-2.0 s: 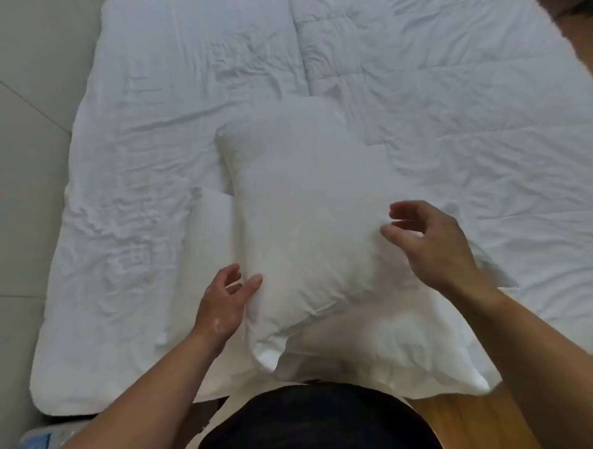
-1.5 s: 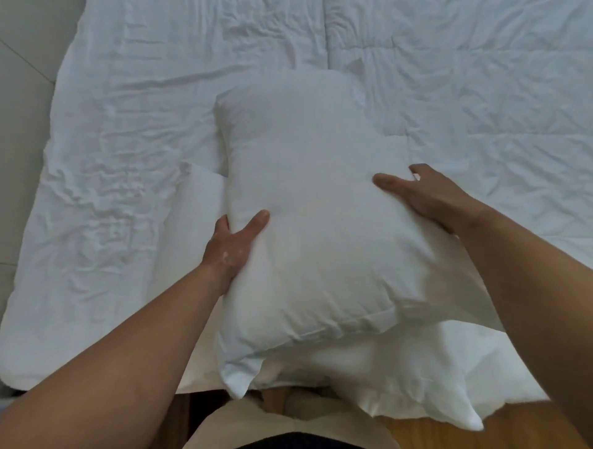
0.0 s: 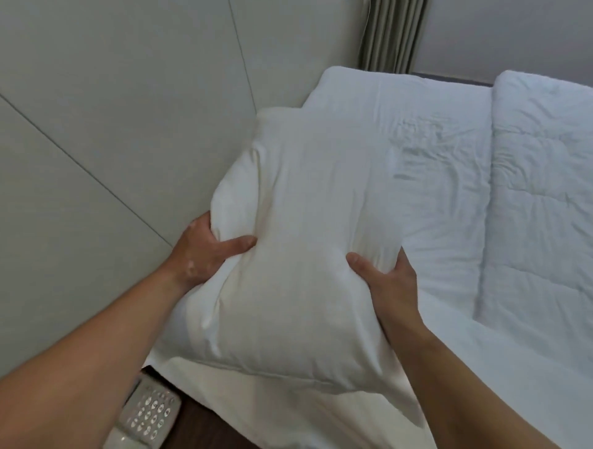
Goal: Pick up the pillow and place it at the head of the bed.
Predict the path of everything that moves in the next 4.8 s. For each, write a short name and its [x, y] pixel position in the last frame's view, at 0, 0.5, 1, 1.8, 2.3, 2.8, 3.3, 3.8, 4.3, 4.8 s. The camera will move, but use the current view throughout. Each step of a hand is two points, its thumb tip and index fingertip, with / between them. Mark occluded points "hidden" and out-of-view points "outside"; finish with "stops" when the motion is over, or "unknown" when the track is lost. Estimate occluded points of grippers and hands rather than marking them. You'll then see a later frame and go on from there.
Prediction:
white pillow: [296, 255] [204, 244] [210, 245] [184, 261] [193, 269] [166, 253] [160, 245] [157, 234] [166, 240] [139, 233]
left hand: [259, 242]/[240, 213] [180, 252]/[168, 229] [177, 291]/[159, 267] [170, 283]/[156, 274] [167, 303]/[153, 292] [123, 297]/[112, 291] [118, 292]/[94, 278] [97, 287]/[73, 286] [114, 288]/[91, 288] [115, 306]/[80, 286]
right hand: [347, 258]/[366, 240] [239, 290]/[255, 279] [230, 315]/[243, 317] [214, 217]/[187, 203] [230, 223]/[226, 210] [209, 198]/[210, 181] [226, 185]/[194, 164] [217, 152]/[212, 144] [221, 167]/[210, 155] [251, 199]/[241, 168]

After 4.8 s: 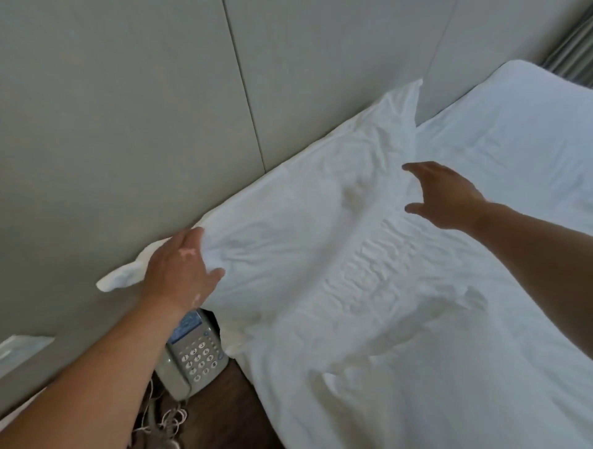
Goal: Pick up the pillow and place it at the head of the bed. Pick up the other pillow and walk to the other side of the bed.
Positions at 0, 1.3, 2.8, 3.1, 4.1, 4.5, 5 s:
white pillow: [292, 213] [475, 394] [475, 394] hidden hidden hidden hidden
white pillow: [445, 389] outside outside outside hidden hidden hidden
left hand: [224, 268]/[198, 230] outside outside unknown
right hand: [404, 208]/[406, 165] outside outside unknown

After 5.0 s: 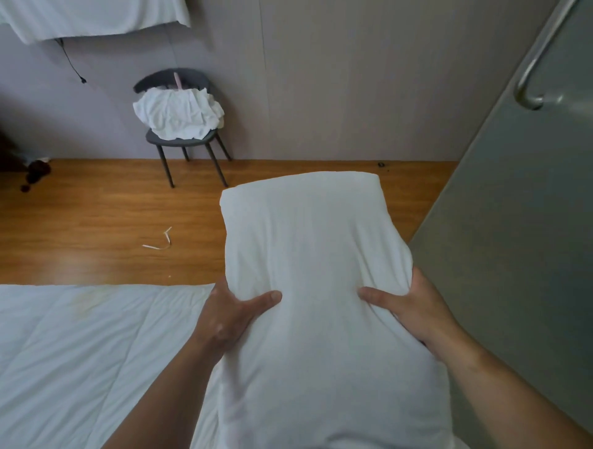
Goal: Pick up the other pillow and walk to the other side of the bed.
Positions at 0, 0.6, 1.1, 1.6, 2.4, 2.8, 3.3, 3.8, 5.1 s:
white pillow: [324, 315] [306, 172] [243, 119] [151, 105] outside outside outside outside outside
left hand: [281, 295]/[255, 272] [274, 168]/[254, 161] [217, 115]/[192, 125] [125, 106]/[101, 119] outside outside outside outside outside
right hand: [359, 291]/[384, 256] [324, 153]/[334, 143] [254, 101]/[263, 95] [157, 86]/[162, 84] outside outside outside outside outside

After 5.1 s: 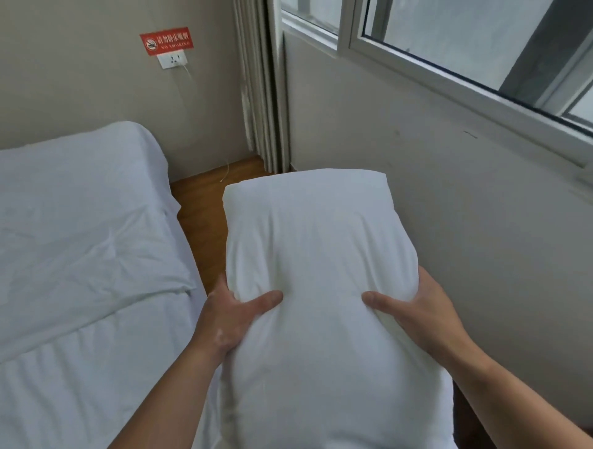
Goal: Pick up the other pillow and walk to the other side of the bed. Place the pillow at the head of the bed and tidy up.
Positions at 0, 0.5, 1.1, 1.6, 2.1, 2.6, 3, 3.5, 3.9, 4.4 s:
white pillow: [326, 310] [237, 199] [186, 117] [133, 88] [88, 74] [49, 71] [32, 97] [51, 135] [58, 146] [51, 138]
left hand: [282, 292]/[244, 267] [198, 187]/[177, 190] [157, 114]/[134, 124] [106, 87]/[89, 98] [62, 70]/[44, 90] [25, 70]/[4, 91] [12, 98]/[6, 124] [43, 135]/[41, 162] [55, 145]/[50, 175] [24, 129]/[8, 138]
right hand: [365, 298]/[385, 270] [261, 182]/[278, 165] [200, 100]/[211, 92] [142, 70]/[151, 62] [92, 56]/[99, 55] [45, 55]/[42, 57] [21, 81]/[16, 82] [46, 122]/[41, 124] [55, 131]/[54, 132] [66, 115]/[76, 124]

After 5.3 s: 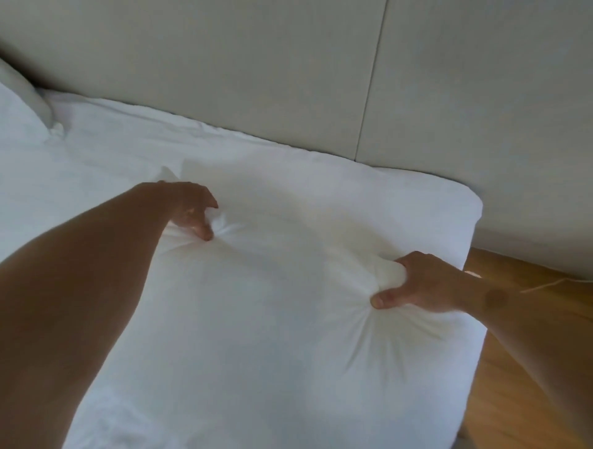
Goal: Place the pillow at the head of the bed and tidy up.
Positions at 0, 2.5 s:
white pillow: [273, 319] [300, 137]
left hand: [214, 238]/[210, 205] [158, 85]/[149, 59]
right hand: [369, 305]/[376, 283] [517, 135]/[552, 78]

